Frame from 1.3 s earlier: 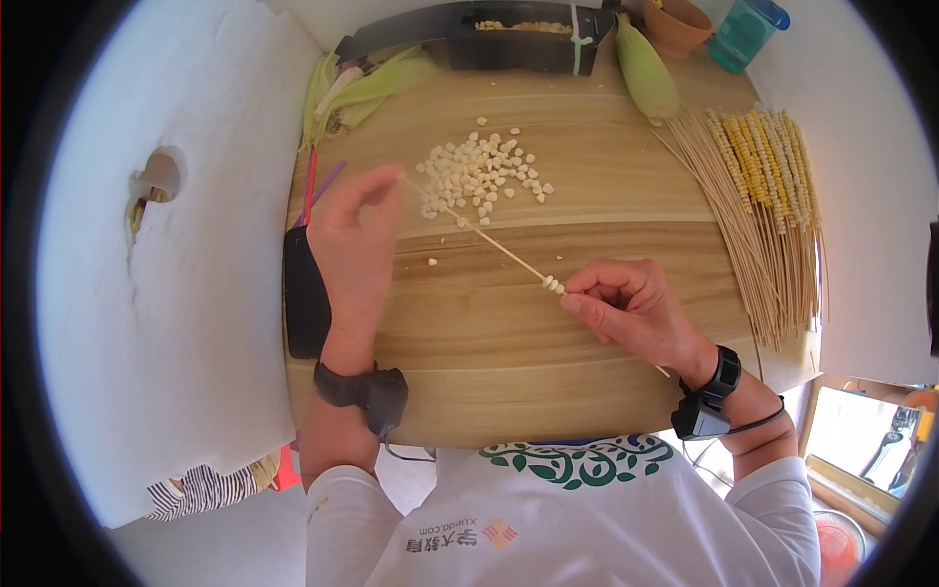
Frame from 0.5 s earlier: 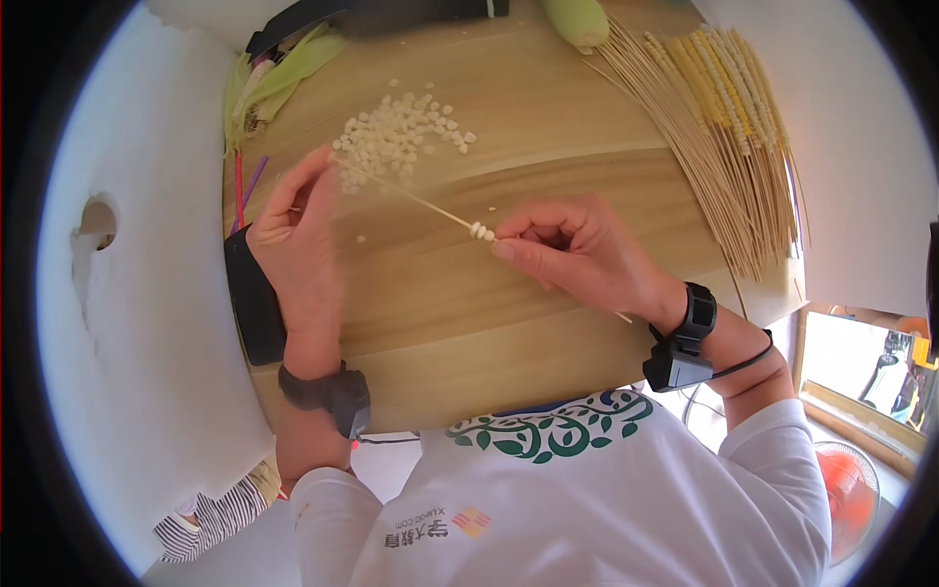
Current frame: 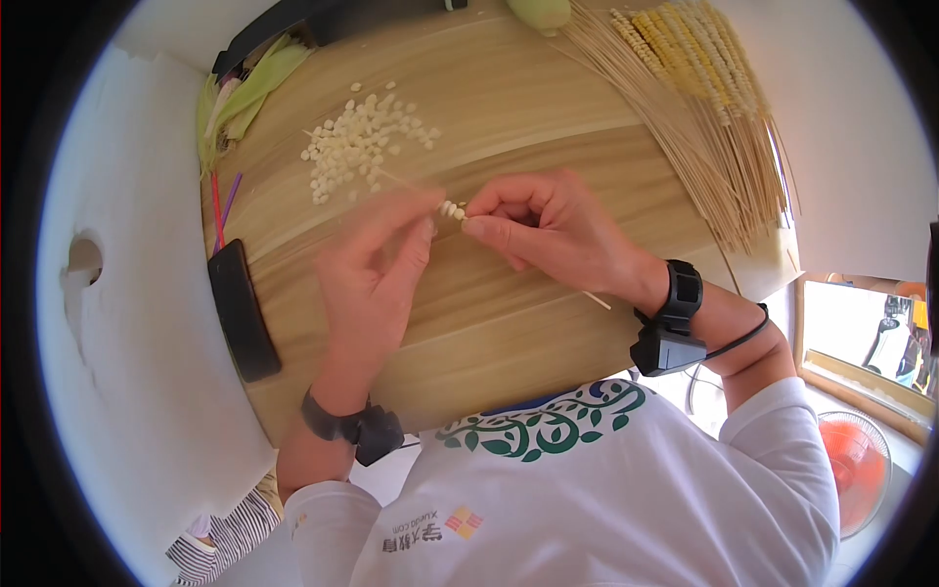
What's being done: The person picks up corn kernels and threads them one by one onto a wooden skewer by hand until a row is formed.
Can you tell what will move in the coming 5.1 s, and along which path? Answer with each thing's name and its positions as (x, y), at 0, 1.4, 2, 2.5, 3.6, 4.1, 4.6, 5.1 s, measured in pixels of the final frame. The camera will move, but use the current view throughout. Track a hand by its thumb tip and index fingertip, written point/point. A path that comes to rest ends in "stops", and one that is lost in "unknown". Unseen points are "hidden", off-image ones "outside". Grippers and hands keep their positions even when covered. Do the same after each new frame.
wooden skewer with corn kernels: (453, 211) (465, 211) (469, 198) (452, 214) (440, 193) (444, 169) (437, 183) (433, 187)
left hand: (421, 226)/(426, 195) (351, 210)/(346, 191) (370, 217)/(366, 207) (266, 182)/(272, 170) (268, 187)/(271, 176) (258, 192)/(262, 182) stops
right hand: (476, 224)/(478, 238) (485, 228)/(487, 238) (492, 217)/(490, 223) (484, 234)/(487, 246) (475, 220)/(474, 232) (471, 190)/(469, 206) (464, 203)/(464, 216) (459, 206)/(458, 218)

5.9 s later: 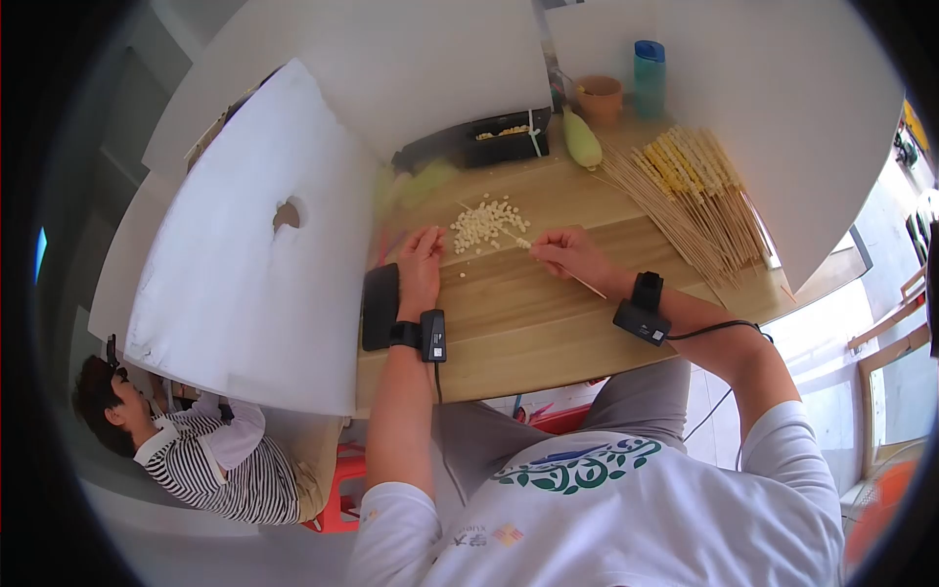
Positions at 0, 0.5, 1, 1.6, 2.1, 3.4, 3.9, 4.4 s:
left hand: (433, 230)/(434, 226) (431, 229)/(433, 226) (438, 216)/(443, 215) stops

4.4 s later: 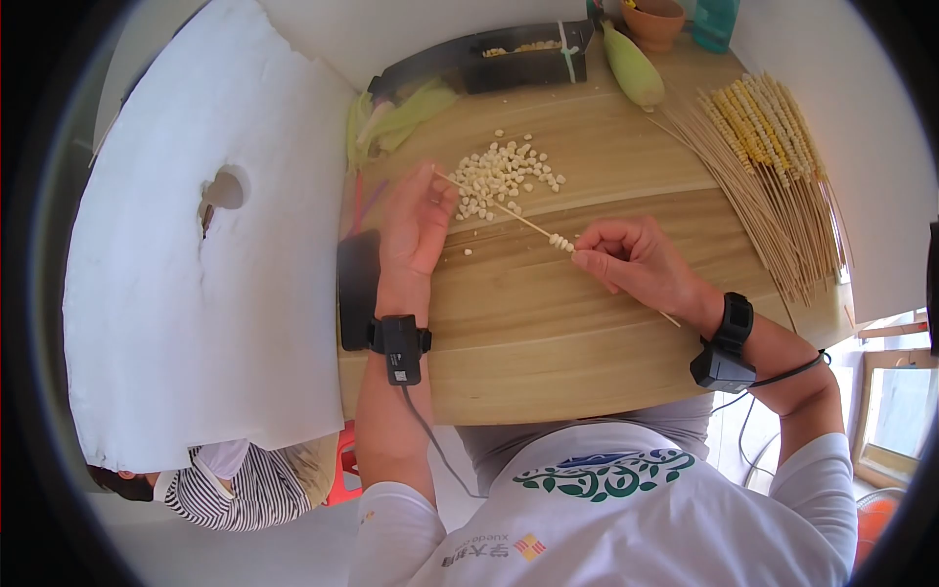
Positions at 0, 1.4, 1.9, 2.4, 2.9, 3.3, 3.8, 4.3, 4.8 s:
wooden skewer with corn kernels: (555, 239) (569, 221) (570, 221) (584, 211) (578, 215) (570, 228) (557, 246) stops
pale corn kernel: (434, 170) (561, 216) (559, 212) hidden hidden hidden hidden hidden hidden
left hand: (422, 172)/(428, 162) (541, 211)/(544, 203) (540, 209)/(546, 206) (478, 186)/(477, 182) (456, 221)/(453, 214) (450, 202)/(446, 197) (417, 174)/(421, 163) (426, 176)/(428, 161) (426, 175)/(425, 163)
right hand: (582, 257)/(583, 268) (591, 244)/(589, 253) (589, 242)/(586, 246) (595, 228)/(593, 238) (594, 230)/(593, 241) (590, 243)/(591, 256) (582, 264)/(583, 275) stops

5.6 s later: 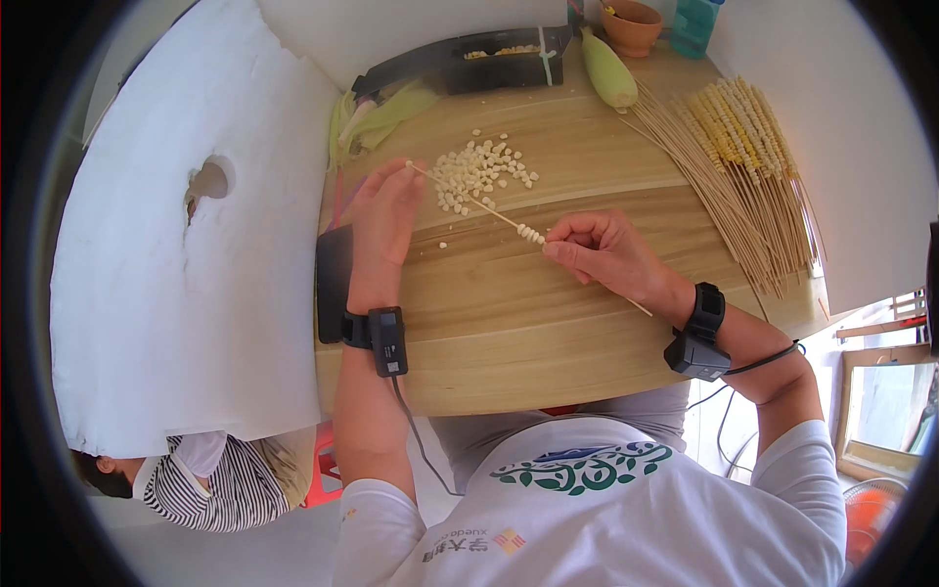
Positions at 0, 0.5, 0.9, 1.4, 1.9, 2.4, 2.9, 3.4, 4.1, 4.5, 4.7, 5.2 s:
pale corn kernel: (408, 163) (409, 163) (415, 163) (412, 157) (407, 157) (404, 156) (402, 156) (403, 157) (406, 157) (408, 159) (412, 162) (447, 169)
left hand: (404, 170)/(403, 161) (408, 171)/(404, 160) (412, 170)/(408, 160) (403, 164)/(410, 155) (397, 164)/(407, 159) (397, 163)/(401, 151) (390, 163)/(397, 154) (393, 164)/(401, 156) (396, 164)/(401, 155) (397, 163)/(406, 155) (400, 164)/(409, 158) (435, 172)/(445, 165)

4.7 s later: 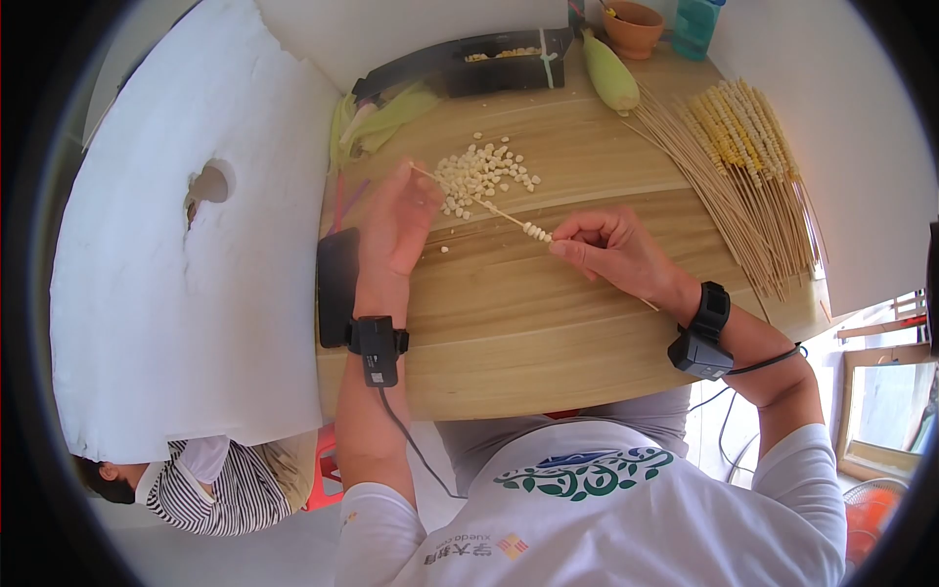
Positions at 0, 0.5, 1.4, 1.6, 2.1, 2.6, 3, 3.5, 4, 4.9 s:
wooden skewer with corn kernels: (533, 230) (537, 227) (547, 210) (548, 211) (543, 219) (529, 235) (526, 240) (526, 239) (527, 232) (528, 231)
pale corn kernel: (414, 166) (449, 173) (530, 198) hidden hidden hidden hidden hidden hidden hidden
pale corn kernel: (445, 249) (445, 249) (445, 249) (445, 249) (430, 222) (415, 194) (404, 172) (404, 170) (404, 163) (407, 162)
left hand: (401, 168)/(410, 162) (436, 176)/(447, 169) (504, 198)/(513, 190) (453, 200)/(452, 196) (442, 244)/(440, 240) (409, 186)/(408, 177) (397, 181)/(395, 167) stops

